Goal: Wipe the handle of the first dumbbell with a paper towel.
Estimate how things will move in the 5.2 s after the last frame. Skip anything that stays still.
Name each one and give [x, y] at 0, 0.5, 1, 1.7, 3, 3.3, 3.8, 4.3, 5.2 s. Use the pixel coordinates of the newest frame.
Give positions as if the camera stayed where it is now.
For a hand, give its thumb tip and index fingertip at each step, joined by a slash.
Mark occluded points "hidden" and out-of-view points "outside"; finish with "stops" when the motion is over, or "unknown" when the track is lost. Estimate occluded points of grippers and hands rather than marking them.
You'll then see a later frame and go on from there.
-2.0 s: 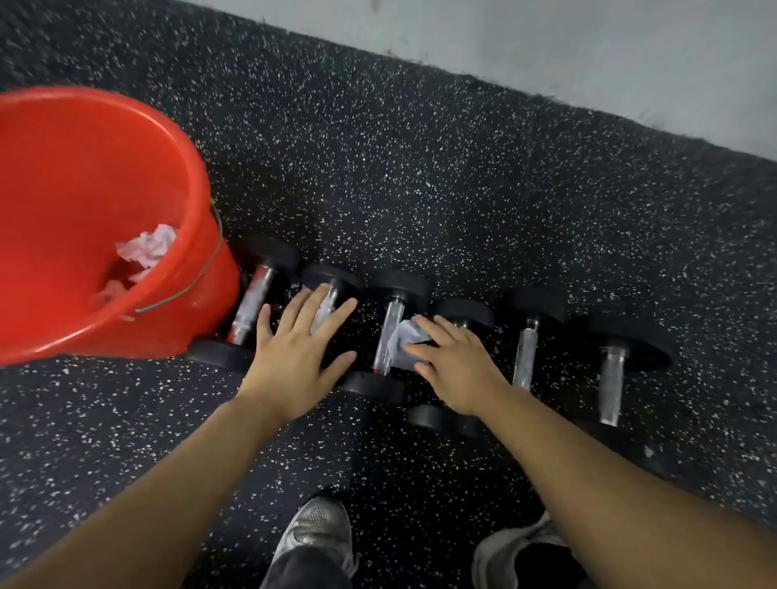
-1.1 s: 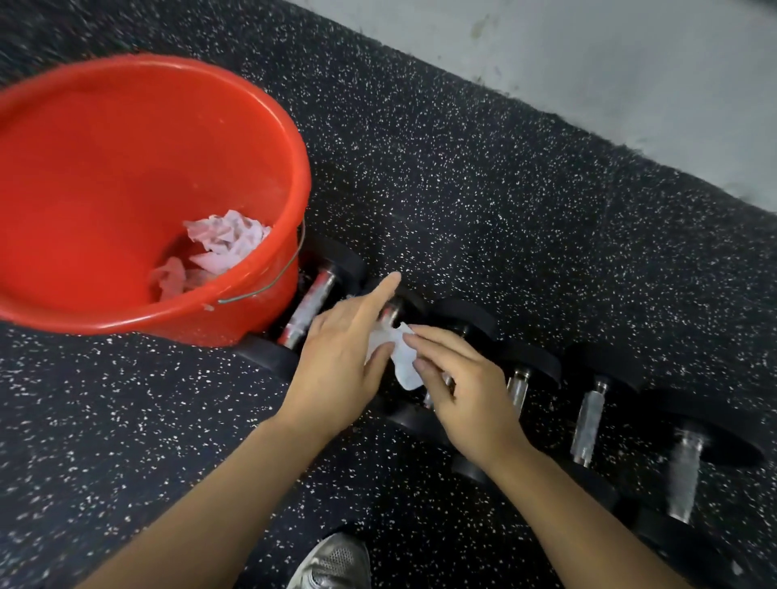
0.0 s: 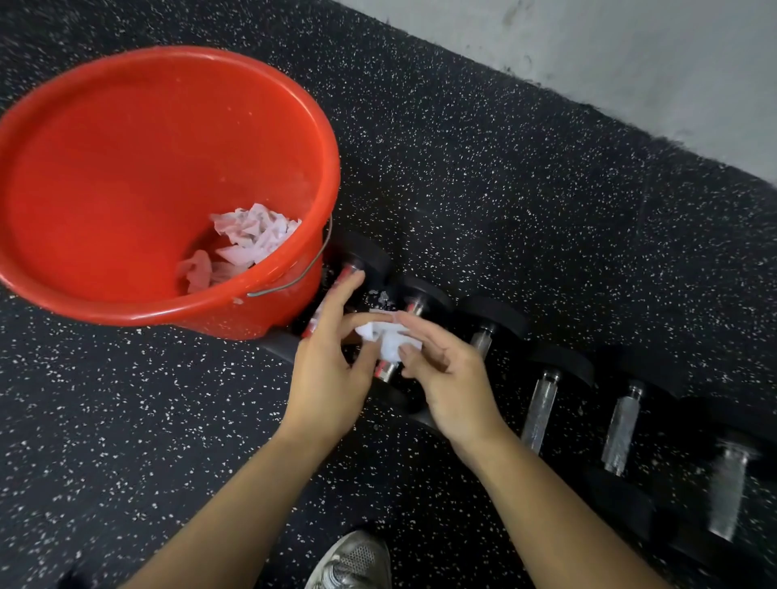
white paper towel: [388, 340] [382, 328] [373, 336] [364, 317] [311, 319] [340, 290] [341, 285] [339, 287] [331, 296]
left hand: [375, 340]/[360, 274] [364, 338]/[342, 274] [368, 347]/[348, 284] [326, 355]/[307, 306] [319, 361]/[284, 301] stops
right hand: [404, 348]/[397, 313] [403, 345]/[385, 345] [386, 341]/[374, 312] [372, 326]/[364, 305] [310, 333]/[302, 321] [335, 305]/[329, 275] [335, 294]/[327, 275] [332, 299]/[326, 280] [325, 305]/[318, 291]

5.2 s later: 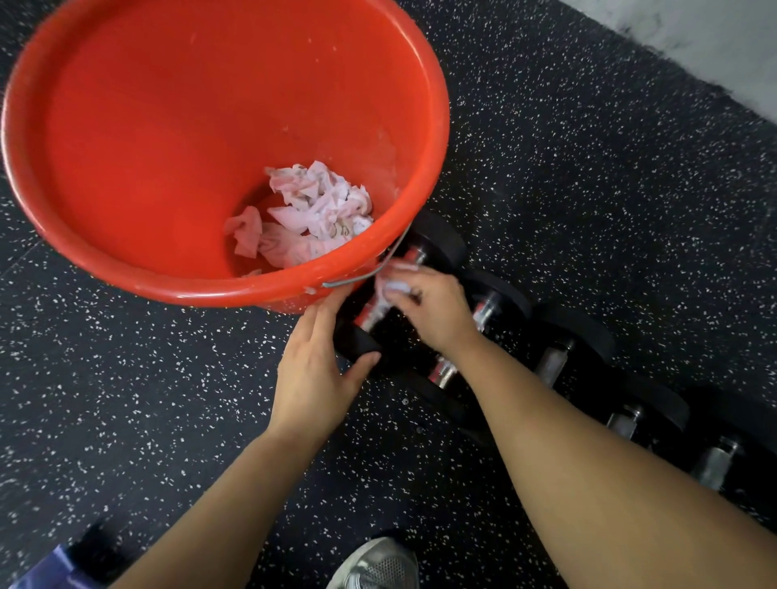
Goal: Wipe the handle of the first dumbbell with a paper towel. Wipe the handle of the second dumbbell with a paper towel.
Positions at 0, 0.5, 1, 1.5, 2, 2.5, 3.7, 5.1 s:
white paper towel: [393, 282] [384, 302] [478, 320] [444, 357] [443, 359] [456, 334] [441, 366] [487, 358]
left hand: [375, 358]/[347, 283] [376, 358]/[345, 285] [449, 391]/[403, 309] [456, 387]/[398, 312] [457, 389]/[397, 311] [460, 387]/[397, 312] [457, 388]/[398, 312] [470, 377]/[459, 328]
right hand: [387, 291]/[379, 273] [382, 314]/[372, 287] [474, 329]/[470, 304] [447, 372]/[432, 348] [442, 380]/[430, 351] [458, 355]/[451, 310] [450, 389]/[427, 362] [487, 375]/[485, 344]

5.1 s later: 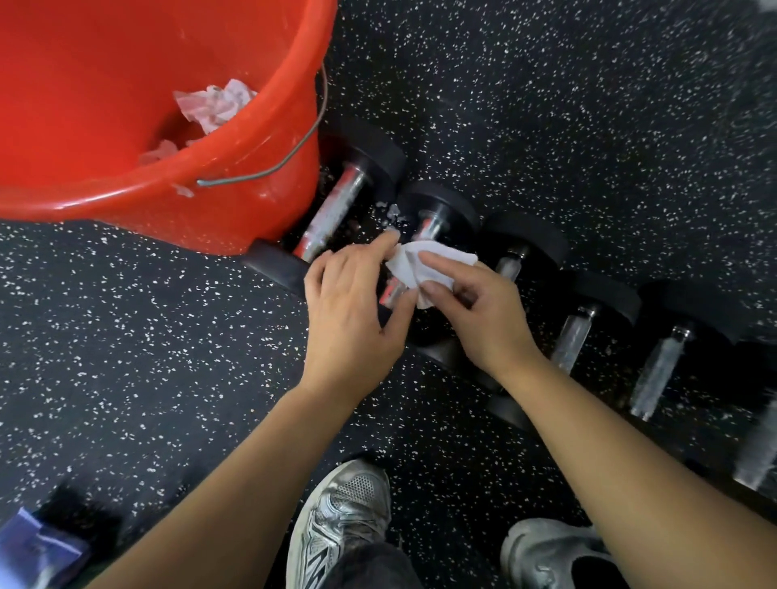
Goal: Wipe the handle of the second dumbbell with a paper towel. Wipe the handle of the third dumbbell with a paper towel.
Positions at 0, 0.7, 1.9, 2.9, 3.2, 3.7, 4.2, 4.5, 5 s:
white paper towel: [425, 267] [480, 289] [489, 293] [511, 272] [478, 309] [495, 292] [495, 289] [504, 278] [491, 334]
left hand: [407, 288]/[390, 237] [461, 298]/[458, 258] [491, 349]/[446, 277] stops
right hand: [430, 286]/[425, 256] [490, 305]/[475, 284] [489, 316]/[480, 292] [505, 292]/[503, 257] [487, 349]/[465, 324] [489, 323]/[472, 302] [503, 305]/[489, 276] [509, 300]/[497, 269] [487, 339]/[467, 330]

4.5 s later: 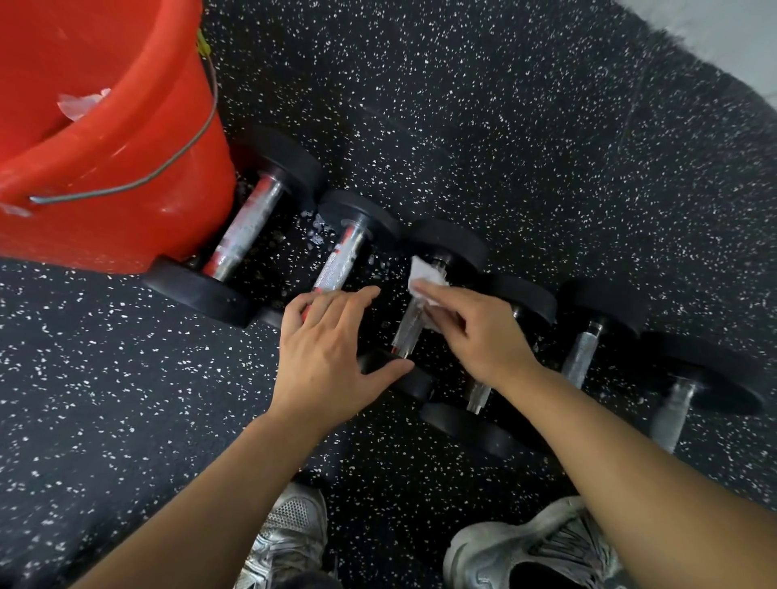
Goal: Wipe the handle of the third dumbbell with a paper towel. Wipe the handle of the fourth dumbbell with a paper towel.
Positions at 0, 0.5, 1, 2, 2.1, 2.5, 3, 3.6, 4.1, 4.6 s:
white paper towel: [426, 285] [416, 342] [418, 295] [503, 333] [500, 335] [484, 395] [500, 346] [506, 335] [482, 393] [489, 346]
left hand: [411, 359]/[370, 292] [409, 358]/[369, 293] [411, 359]/[371, 293] [474, 428]/[451, 334] [475, 434]/[449, 339] [482, 434]/[443, 338] stops
right hand: [432, 307]/[418, 277] [412, 347]/[393, 340] [428, 298]/[419, 270] [510, 344]/[500, 317] [509, 349]/[495, 322] [499, 415]/[473, 388] [511, 357]/[492, 328] [515, 359]/[502, 326] [496, 408]/[463, 388] [508, 366]/[489, 336]

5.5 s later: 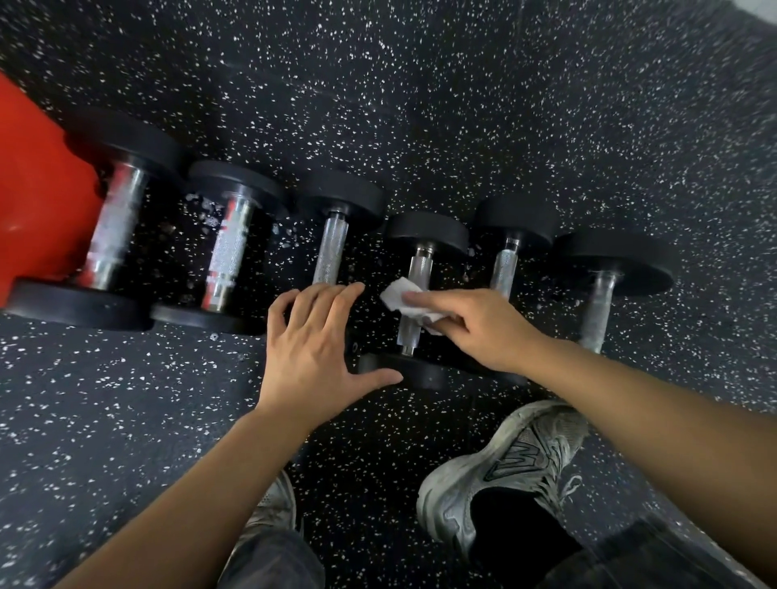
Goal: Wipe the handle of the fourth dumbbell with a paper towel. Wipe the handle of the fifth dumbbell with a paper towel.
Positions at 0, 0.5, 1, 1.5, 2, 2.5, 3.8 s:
white paper towel: [408, 301] [541, 323] [516, 306] [503, 313] [503, 303] [514, 262] [506, 294]
left hand: [404, 369]/[353, 287] [462, 365]/[426, 284] [502, 367]/[476, 291] [508, 359]/[474, 283] [505, 363]/[467, 287] stops
right hand: [431, 320]/[405, 291] [549, 318]/[546, 336] [509, 294]/[512, 290] [505, 315]/[483, 300] [506, 306]/[486, 292] [517, 267]/[504, 246] [505, 308]/[486, 289]

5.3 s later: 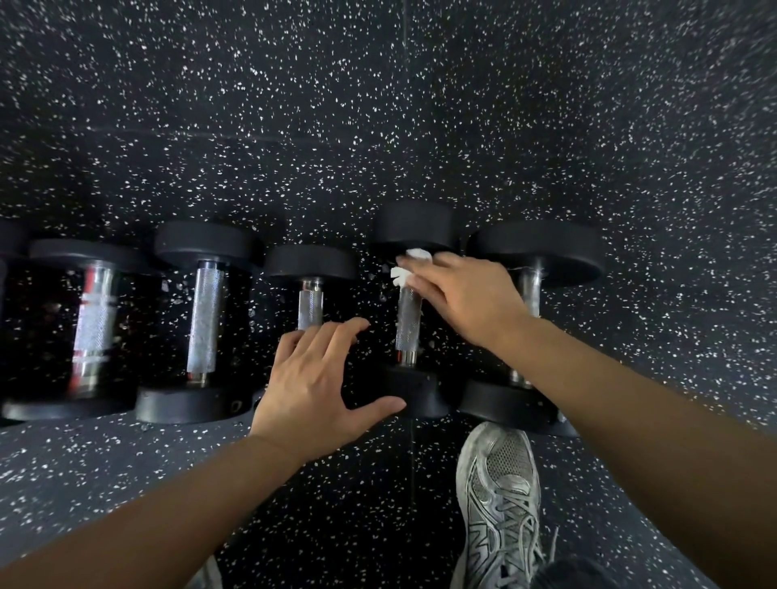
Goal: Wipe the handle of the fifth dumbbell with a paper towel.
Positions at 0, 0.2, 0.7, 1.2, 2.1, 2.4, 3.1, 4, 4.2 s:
white paper towel: [409, 267] [413, 272] [425, 296] [425, 353] [419, 328] [552, 289] [539, 303] [564, 365] [582, 302]
large black dumbbell with chrome handle: [527, 322] [527, 322] [527, 322] [527, 322] [527, 322] [527, 322] [538, 331] [566, 331] [580, 341]
left hand: [402, 396]/[362, 323] [402, 396]/[362, 323] [402, 398]/[363, 325] [402, 397]/[361, 326] [408, 396]/[373, 324] [448, 401]/[419, 319] [539, 412]/[502, 307] [567, 402]/[529, 307] [596, 408]/[551, 309]
right hand: [411, 277]/[397, 254] [411, 282]/[406, 252] [433, 303]/[430, 291] [429, 359]/[419, 349] [432, 338]/[414, 325] [564, 293]/[546, 275] [556, 309]/[538, 288] [575, 376]/[551, 366] [591, 309]/[574, 289]

